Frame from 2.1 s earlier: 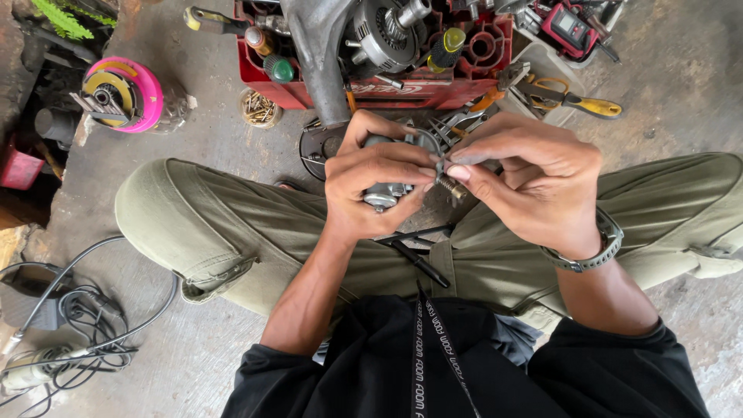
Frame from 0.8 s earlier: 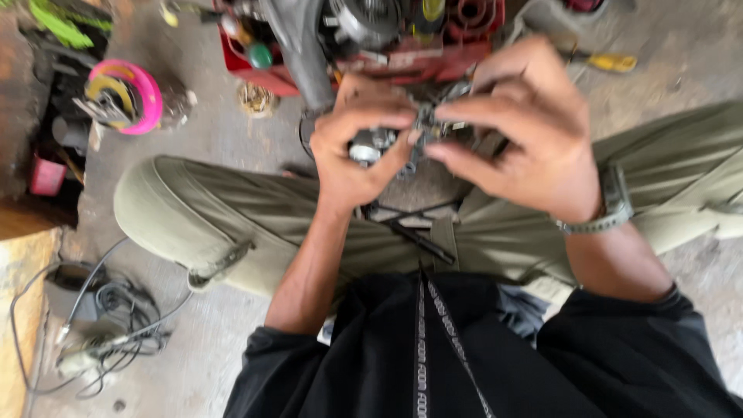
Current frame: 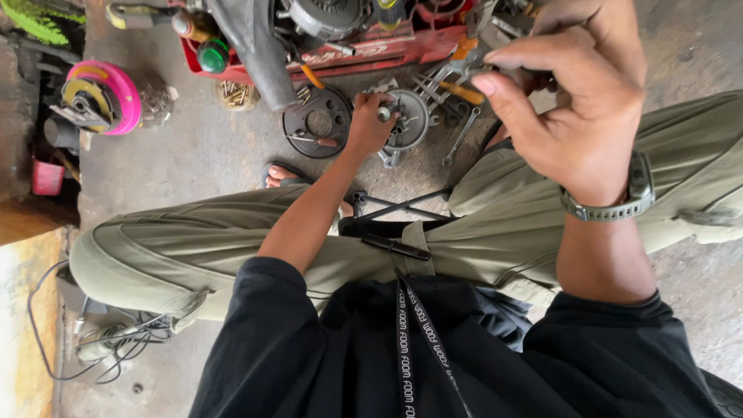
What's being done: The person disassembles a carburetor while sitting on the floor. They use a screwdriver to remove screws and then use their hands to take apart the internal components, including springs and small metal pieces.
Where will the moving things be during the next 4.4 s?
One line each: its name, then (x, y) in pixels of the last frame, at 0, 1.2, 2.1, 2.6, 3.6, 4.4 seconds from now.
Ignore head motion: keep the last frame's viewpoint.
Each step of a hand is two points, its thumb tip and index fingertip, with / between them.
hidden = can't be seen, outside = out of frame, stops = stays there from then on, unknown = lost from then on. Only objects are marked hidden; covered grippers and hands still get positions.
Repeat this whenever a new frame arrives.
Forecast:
grey metal carburetor body: (388, 114) (401, 99) hidden hidden hidden hidden
small metal lever with brass shaft and spring: (476, 74) (433, 74) (377, 83) (347, 94) (359, 102) (347, 94)
folded piece of dark sandpaper: (522, 81) (487, 79) (448, 67) (419, 64) (402, 85) (375, 79)
left hand: (398, 110)/(394, 97) (413, 104)/(397, 87) (357, 111)/(328, 20) (319, 100)/(327, 93) (333, 106)/(338, 81) (323, 101)/(333, 70)
right hand: (477, 61)/(498, 48) (434, 76)/(452, 58) (399, 93)/(397, 45) (409, 79)/(399, 55) (376, 98)/(376, 81) (376, 85)/(364, 82)

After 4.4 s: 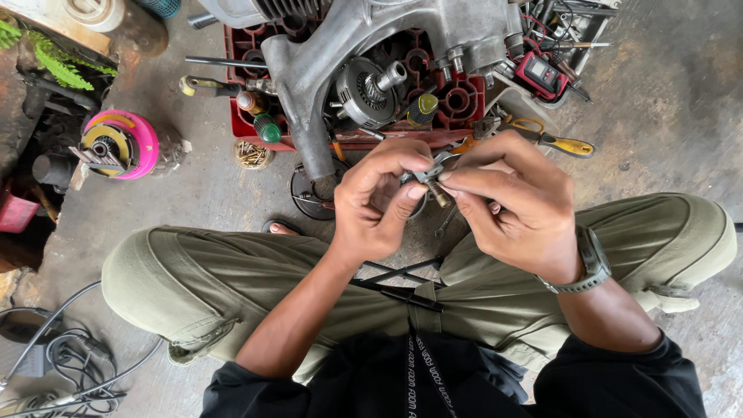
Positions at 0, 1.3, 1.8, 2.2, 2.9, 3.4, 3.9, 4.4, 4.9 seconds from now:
small metal lever with brass shaft and spring: (433, 185) (432, 183) (434, 186) (437, 185) (436, 183) (436, 197) (434, 200) stops
folded piece of dark sandpaper: (455, 176) (447, 163) (463, 178) (462, 172) (456, 166) (451, 177) (455, 181) (458, 183) (451, 187)
left hand: (418, 188)/(425, 167) (419, 187)/(427, 160) (420, 189)/(428, 165) (423, 189)/(431, 166) (420, 186)/(429, 164) (416, 191)/(429, 178) stops
right hand: (453, 180)/(449, 178) (450, 177)/(451, 169) (446, 184)/(459, 173) (449, 178)/(459, 160) (446, 177)/(454, 159) (437, 182)/(445, 174) (436, 189)/(444, 184) stops

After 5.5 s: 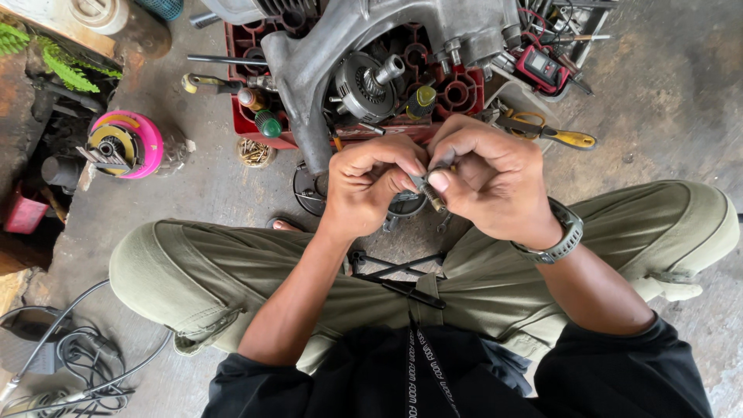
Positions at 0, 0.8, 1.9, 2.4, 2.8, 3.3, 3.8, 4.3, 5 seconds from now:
small metal lever with brass shaft and spring: (430, 192) (422, 193) (422, 189) (418, 182) (417, 179) (423, 177) (425, 176) (432, 173) (430, 171)
left hand: (410, 179)/(417, 174) (405, 181)/(413, 174) (406, 180)/(412, 171) (402, 178)/(404, 167) (401, 175)/(402, 162) (403, 173)/(412, 161) (407, 172)/(415, 159) (413, 170)/(424, 150) (414, 171)/(430, 152)
right hand: (431, 176)/(437, 171) (427, 181)/(434, 174) (448, 163)/(439, 160) (439, 181)/(438, 166) (434, 177)/(440, 150) (434, 164)/(438, 155) (437, 169)/(433, 163) (436, 165)/(438, 159) (436, 164)/(440, 159)

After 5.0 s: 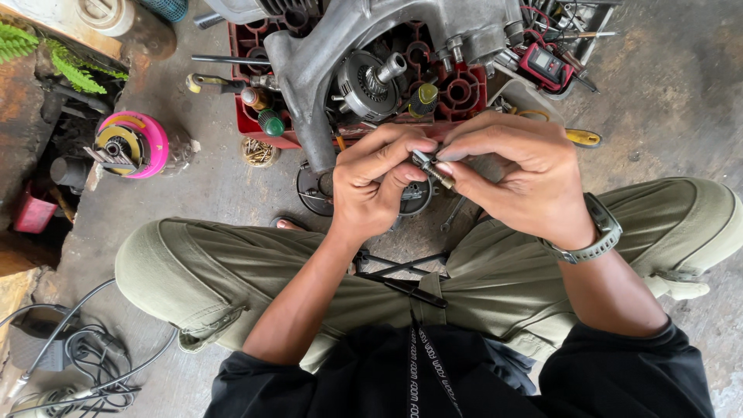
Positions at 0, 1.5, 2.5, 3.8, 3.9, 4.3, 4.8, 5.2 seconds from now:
folded piece of dark sandpaper: (460, 161) (464, 173) (462, 185) (469, 169) (469, 169) (469, 169) (468, 164) (463, 158)

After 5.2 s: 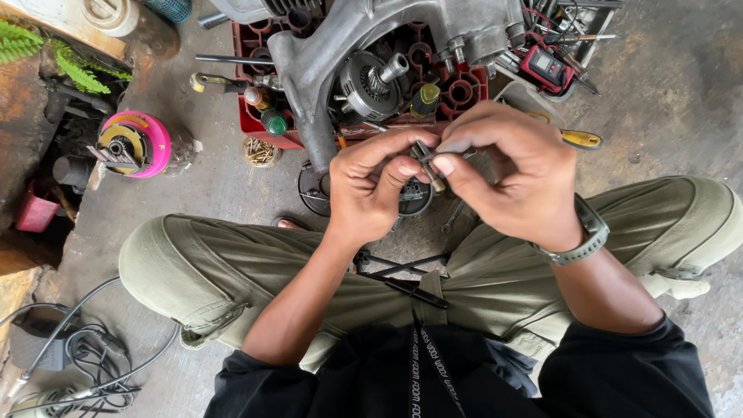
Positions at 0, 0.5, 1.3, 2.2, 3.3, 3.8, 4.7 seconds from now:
small metal lever with brass shaft and spring: (427, 165) (422, 168) (426, 146) (418, 155) (427, 160) (419, 167) (434, 159)
left hand: (412, 160)/(433, 142) (406, 164)/(439, 144) (414, 160)/(419, 133) (410, 159)/(410, 134) (422, 163)/(421, 145) (411, 158)/(429, 138) (423, 165)/(424, 139)
right hand: (440, 155)/(449, 147) (451, 159)/(460, 144) (454, 147)/(459, 124) (448, 151)/(450, 140) (443, 151)/(446, 143) (452, 146)/(453, 131) (444, 154)/(450, 145)

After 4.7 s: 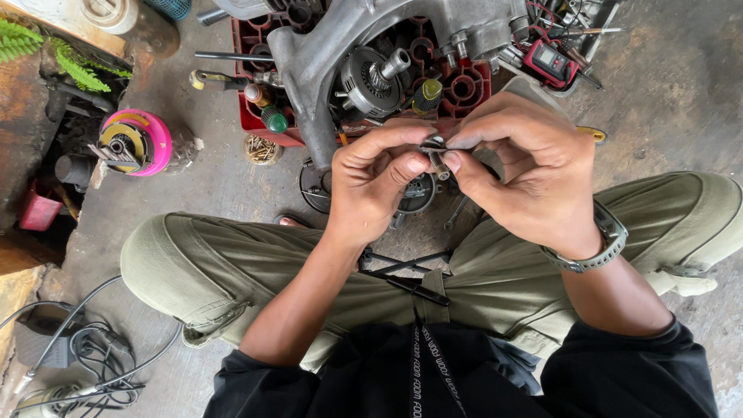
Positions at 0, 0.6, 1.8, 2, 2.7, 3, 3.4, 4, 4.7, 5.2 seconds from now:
folded piece of dark sandpaper: (464, 154) (470, 159) (469, 148) (469, 154) (460, 140) (455, 136) (449, 168) (467, 149) (476, 151) (479, 150)
left hand: (425, 162)/(426, 136) (430, 165)/(429, 132) (420, 153)/(407, 144) (425, 157)/(417, 132) (425, 156)/(424, 135) (424, 157)/(423, 136) (420, 162)/(422, 138) (420, 159)/(422, 137) (421, 160)/(422, 144) (423, 162)/(425, 142)
right hand: (446, 152)/(452, 142) (450, 145)/(454, 142) (438, 141)/(463, 142) (435, 146)/(461, 146) (443, 146)/(440, 122) (446, 148)/(443, 130) (444, 153)/(449, 126) (441, 149)/(445, 130) (438, 146)/(458, 149) (438, 150)/(460, 148)

